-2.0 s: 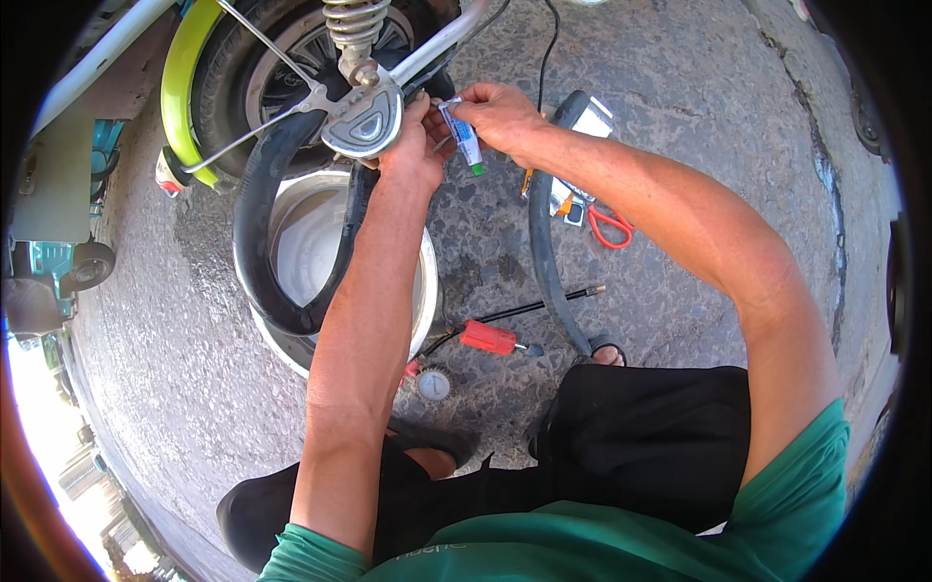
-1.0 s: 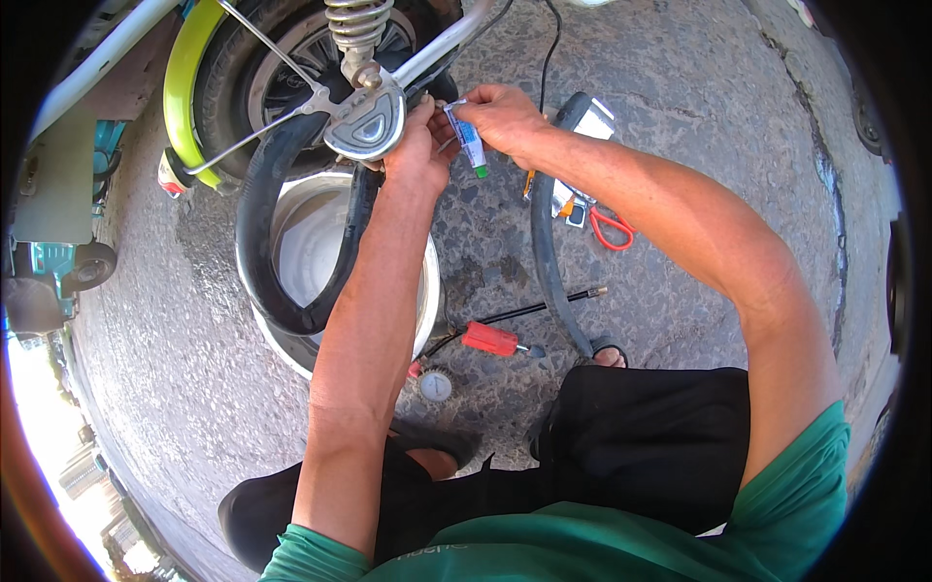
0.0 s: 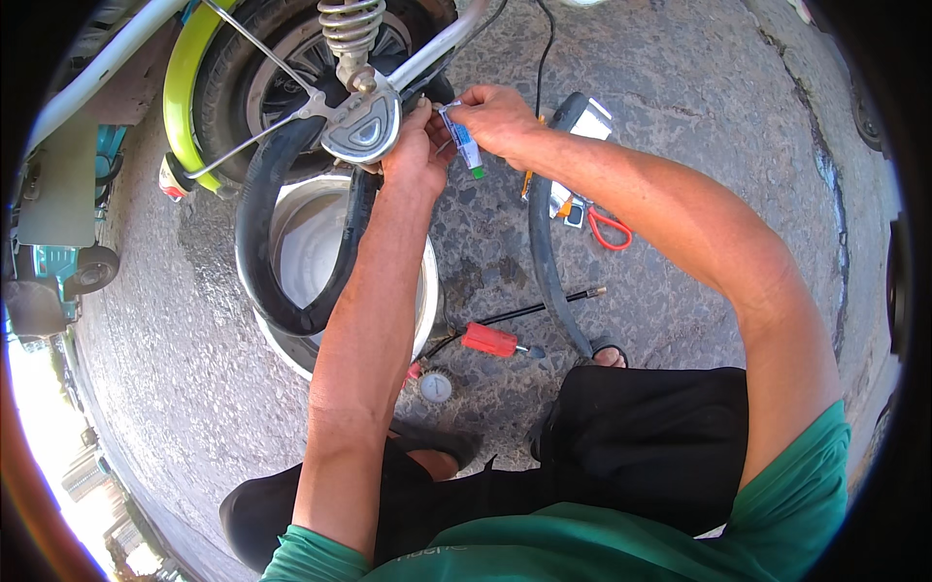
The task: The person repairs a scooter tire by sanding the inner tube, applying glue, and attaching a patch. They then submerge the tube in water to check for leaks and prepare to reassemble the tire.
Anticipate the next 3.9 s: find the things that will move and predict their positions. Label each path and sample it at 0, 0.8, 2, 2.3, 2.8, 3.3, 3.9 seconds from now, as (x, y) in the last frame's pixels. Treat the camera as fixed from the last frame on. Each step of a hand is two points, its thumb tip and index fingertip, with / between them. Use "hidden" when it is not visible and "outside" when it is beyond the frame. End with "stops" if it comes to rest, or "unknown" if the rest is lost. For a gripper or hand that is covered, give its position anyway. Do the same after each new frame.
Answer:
blue and white glue tube with green cap: (465, 141) (472, 143) (510, 284) (523, 299) stops
red-handled scissors: (600, 220) (600, 220) (600, 220) (600, 220) (600, 220) (597, 216) (639, 228)
left hand: (424, 100)/(433, 108) (430, 102)/(439, 111) (428, 116)/(442, 131) (427, 99)/(439, 111) stops
right hand: (447, 114)/(450, 116) (453, 114)/(458, 118) (502, 346)/(485, 344) (512, 364)/(512, 356) (506, 363)/(502, 357) (573, 185)/(581, 176) (607, 186)/(611, 180)

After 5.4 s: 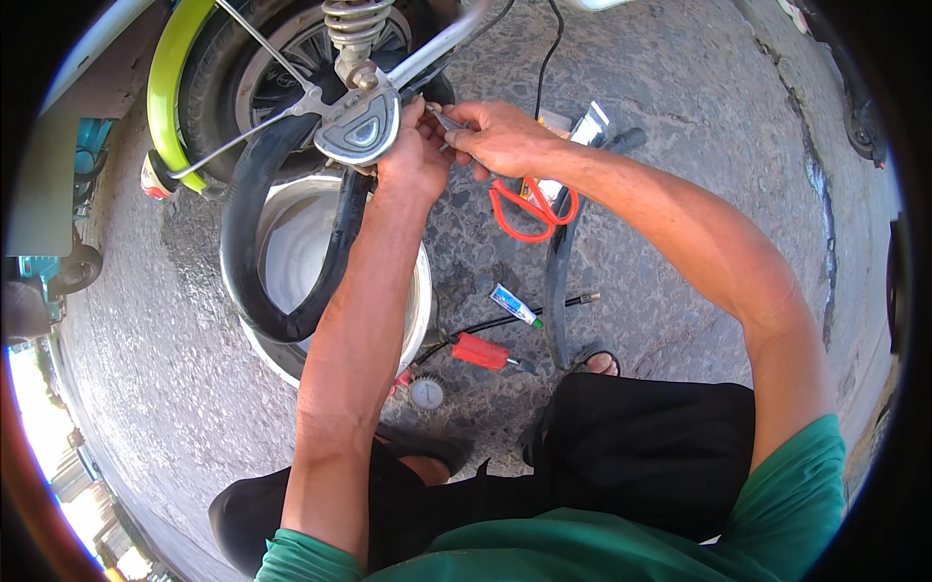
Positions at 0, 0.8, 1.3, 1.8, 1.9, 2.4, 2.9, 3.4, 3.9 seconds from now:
black scooter inner tube: (242, 262) (241, 261) (244, 259) (271, 280) (276, 281) (287, 279) stops
left hand: (419, 98)/(433, 106) (416, 100)/(430, 105) (421, 101)/(437, 107) (433, 99)/(449, 108) stops
right hand: (446, 132)/(447, 137) (444, 132)/(446, 136) (445, 130)/(453, 141) (456, 129)/(457, 134) stops

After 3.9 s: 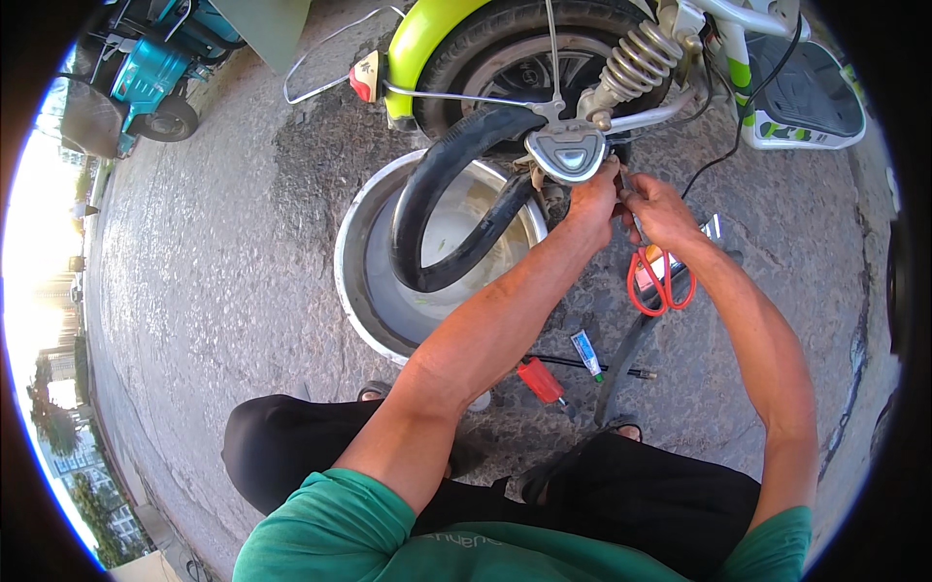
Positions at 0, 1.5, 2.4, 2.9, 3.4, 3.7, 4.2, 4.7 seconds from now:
red-handled scissors: (651, 253) (651, 255) (655, 257) (656, 257) (663, 257) (661, 256) (661, 276) (654, 304)
black scooter inner tube: (408, 236) (412, 235) (456, 225) (454, 226) (465, 223) (465, 222) (454, 227) (419, 238)
left hand: (614, 156)/(621, 172) (615, 159)/(622, 174) (622, 158)/(630, 167) (621, 158)/(632, 171) (626, 162)/(631, 168) (625, 158)/(631, 168) (618, 174)/(618, 177) (606, 352)/(596, 347)
right hand: (622, 192)/(617, 193) (623, 192)/(617, 195) (635, 185)/(628, 194) (633, 184)/(627, 192) (643, 186)/(633, 189) (640, 186)/(631, 189) (631, 199)/(621, 191) (621, 252)/(625, 263)

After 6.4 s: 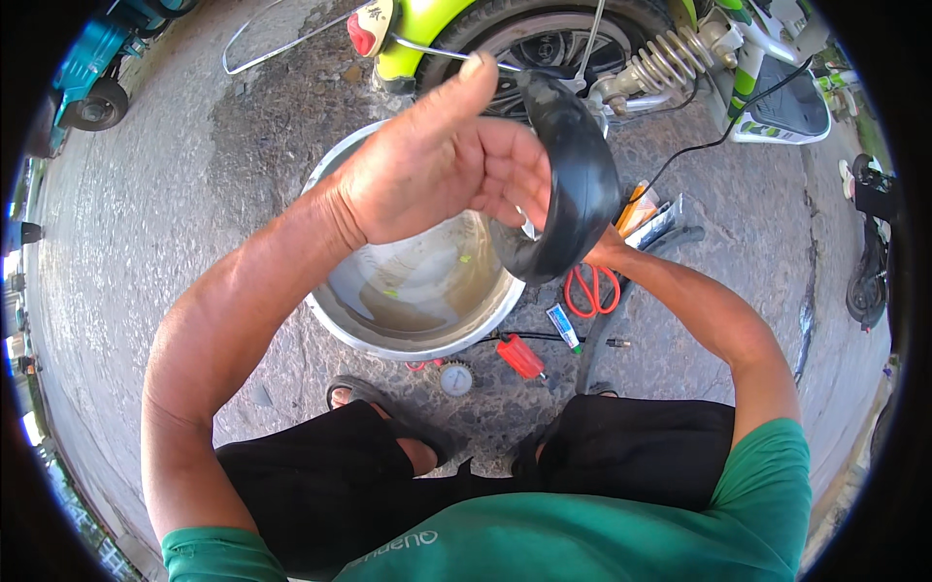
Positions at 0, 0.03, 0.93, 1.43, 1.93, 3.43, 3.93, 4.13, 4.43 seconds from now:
black scooter inner tube: (582, 182) (586, 178) (526, 137) (511, 149) (578, 156) (620, 216) (638, 168) (599, 123) (561, 83)
left hand: (462, 51)/(558, 185) (459, 42)/(562, 174) (387, 4)/(525, 80) (357, 17)/(513, 97) (480, 19)/(573, 113) (486, 195)/(504, 175) (498, 184)/(524, 167) (491, 182)/(515, 163) (479, 169)/(502, 154)
right hand: (562, 237)/(567, 225) (562, 237)/(567, 225) (576, 240)/(582, 230) (568, 203)/(563, 192) (642, 157)/(602, 131) (690, 122)/(670, 143) (695, 83)/(653, 68) (665, 47)/(641, 46) (640, 24)/(623, 25)

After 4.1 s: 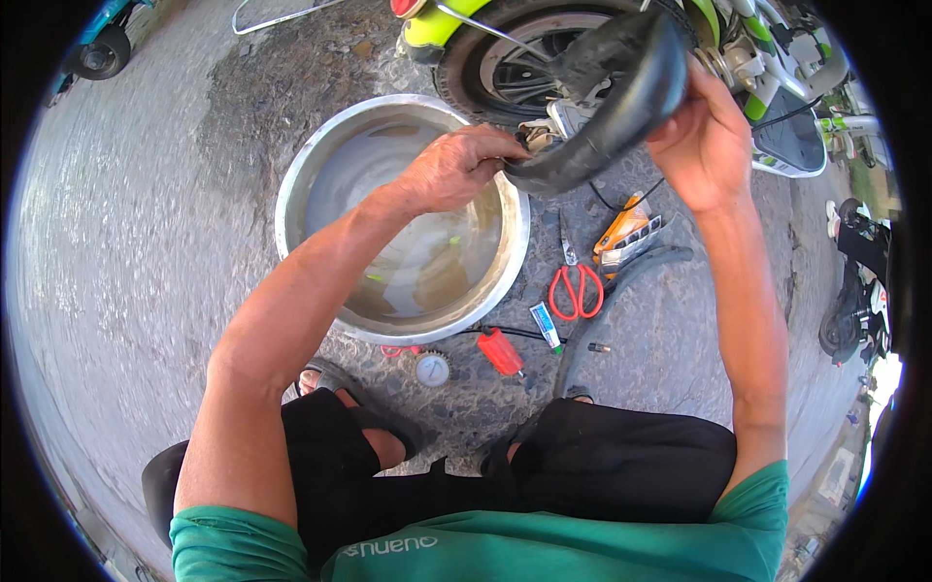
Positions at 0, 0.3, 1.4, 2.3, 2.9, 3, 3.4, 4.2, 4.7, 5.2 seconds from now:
black scooter inner tube: (615, 124) (583, 81) (566, 68) (510, 61) (423, 199) (419, 193) (403, 164) (413, 155) (399, 146) (399, 148)
left hand: (495, 168)/(522, 152) (485, 154)/(510, 142) (474, 146)/(506, 134) (513, 108)/(489, 124) (398, 193)/(437, 175) (394, 186)/(435, 167) (377, 143)/(416, 139) (401, 144)/(432, 168) (277, 252)/(271, 269) (332, 279)/(347, 274)
right hand: (692, 62)/(670, 57) (673, 38)/(656, 35) (659, 29)/(640, 30) (613, 30)/(572, 47) (538, 197)/(525, 223) (535, 199)/(521, 221) (514, 203)/(497, 155) (546, 229)/(543, 217) (548, 218)/(541, 200) (550, 222)/(543, 198)

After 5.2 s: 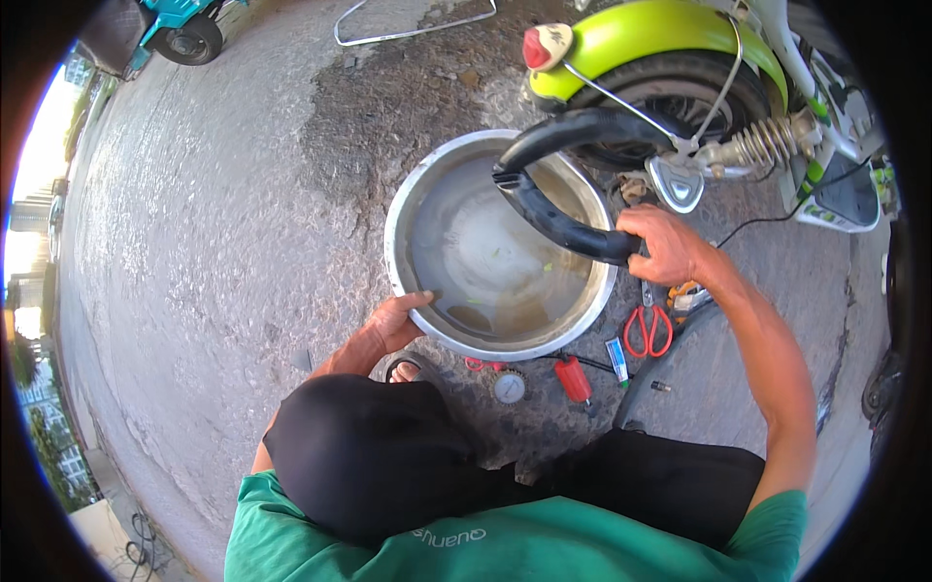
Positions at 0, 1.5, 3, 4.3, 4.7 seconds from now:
red-handled scissors: (647, 314) (647, 314) (645, 312) (773, 386) (710, 401)
round metal basin: (501, 244) (352, 188) (357, 181) stops
curved scrap piece of rubber tube: (663, 346) (663, 346) (663, 346) (728, 304) (734, 268)
left hand: (429, 291)/(441, 288) (327, 264)/(328, 253) (457, 302)/(459, 295) (700, 330)/(701, 334) (705, 294)/(707, 296)
right hand: (636, 263)/(632, 241) (616, 264)/(614, 241) (639, 348)/(650, 323) (756, 422)/(748, 366) (685, 433)/(689, 380)

